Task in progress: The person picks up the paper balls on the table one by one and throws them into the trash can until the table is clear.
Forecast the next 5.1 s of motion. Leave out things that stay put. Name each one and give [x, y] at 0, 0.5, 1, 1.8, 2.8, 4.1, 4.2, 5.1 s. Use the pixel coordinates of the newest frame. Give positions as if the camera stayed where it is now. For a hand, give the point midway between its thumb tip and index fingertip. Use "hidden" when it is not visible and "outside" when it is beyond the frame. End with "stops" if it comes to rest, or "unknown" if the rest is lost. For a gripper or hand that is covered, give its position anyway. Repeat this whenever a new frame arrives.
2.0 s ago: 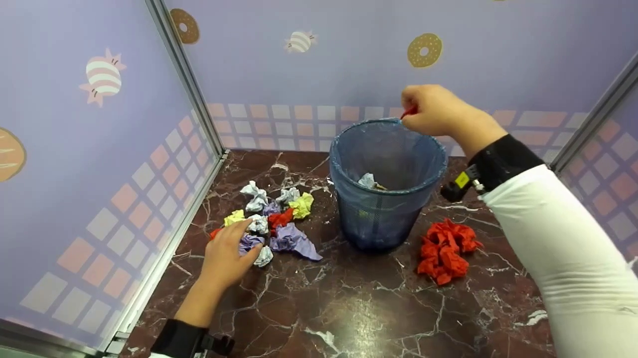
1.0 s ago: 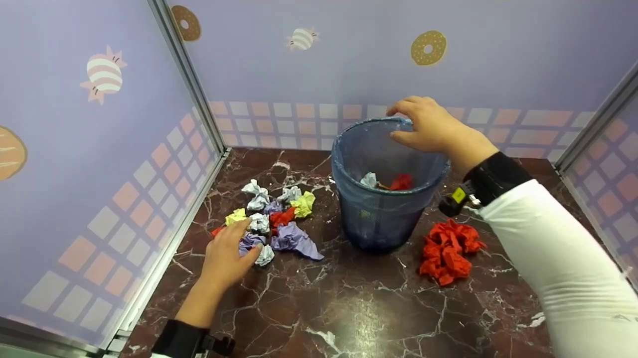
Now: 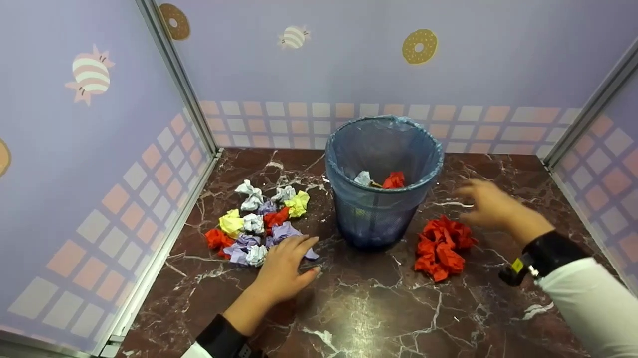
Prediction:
red paper ball: [462, 235] [459, 235] hidden hidden hidden [386, 177] stops
left hand: [315, 249] [312, 249] [310, 247] [303, 243] [264, 235] [261, 236] [266, 234] [331, 250]
right hand: [452, 203] [450, 232] [457, 234] [462, 230] [454, 108] [395, 133] [411, 133] [423, 220]

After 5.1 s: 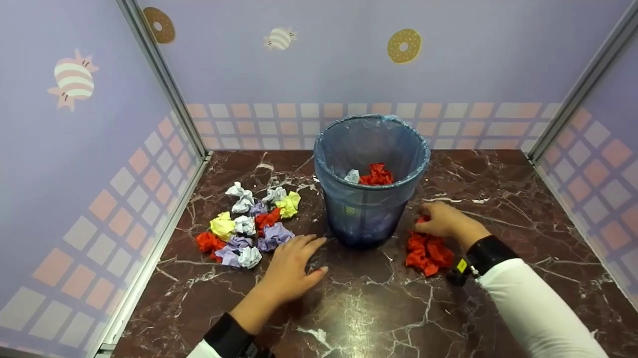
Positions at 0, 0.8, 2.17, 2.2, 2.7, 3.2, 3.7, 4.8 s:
red paper ball: [423, 221] [426, 224] hidden hidden hidden hidden [364, 125] [353, 178]
left hand: [323, 248] [315, 249] [273, 236] [270, 236] [236, 237] [226, 240] [225, 243] [282, 250]
right hand: [412, 216] [425, 226] unknown

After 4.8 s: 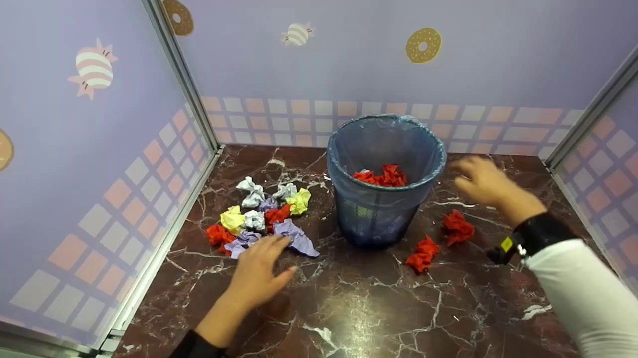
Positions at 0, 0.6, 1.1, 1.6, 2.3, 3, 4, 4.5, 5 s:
red paper ball: [457, 228] [456, 229] [457, 229] [464, 221] [468, 220] [471, 215] [465, 120] [399, 126] [389, 148]
left hand: [290, 247] [317, 250] [314, 243] [309, 236] [309, 233] [297, 229] [245, 227] [234, 228] [233, 229]
right hand: [447, 169] [444, 224] [448, 226] [458, 222] [461, 221] [462, 216] [465, 98] [392, 105] [380, 128]

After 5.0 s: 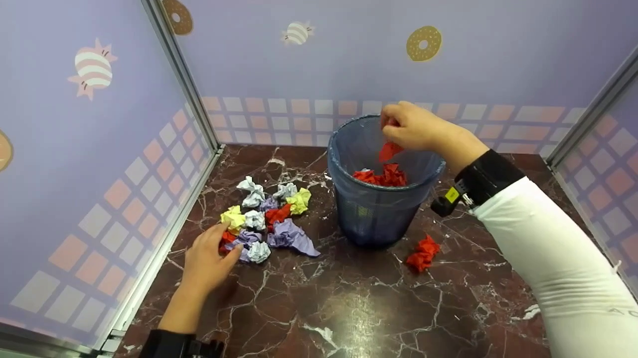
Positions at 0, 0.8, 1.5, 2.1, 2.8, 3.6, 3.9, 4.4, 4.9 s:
red paper ball: [423, 254] [423, 254] [423, 254] [428, 253] [434, 251] [479, 161] [473, 119] [411, 111] [385, 128]
left hand: [233, 229] [248, 230] [309, 236] [335, 243] [338, 243] [313, 224] [287, 220] [253, 223] [238, 229]
right hand: [380, 127] [435, 133] [419, 227] [419, 251] [431, 250] [467, 167] [461, 126] [403, 116] [381, 133]

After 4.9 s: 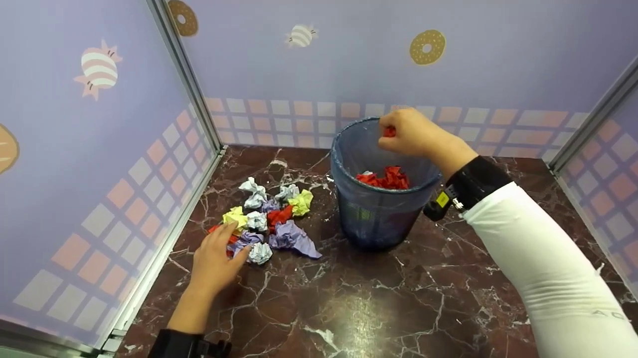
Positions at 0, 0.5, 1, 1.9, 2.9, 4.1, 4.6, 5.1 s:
red paper ball: [389, 131] [394, 179] stops
yellow paper ball: [235, 217] [235, 217] [235, 217] [235, 217] [236, 214] [239, 215] [238, 191] hidden
left hand: [241, 230] [243, 225] [254, 217] [262, 222] [237, 202] [237, 215] [239, 190] unknown
right hand: [384, 136] [370, 129] [398, 134] [452, 205] [335, 258] [326, 261] [356, 250] unknown

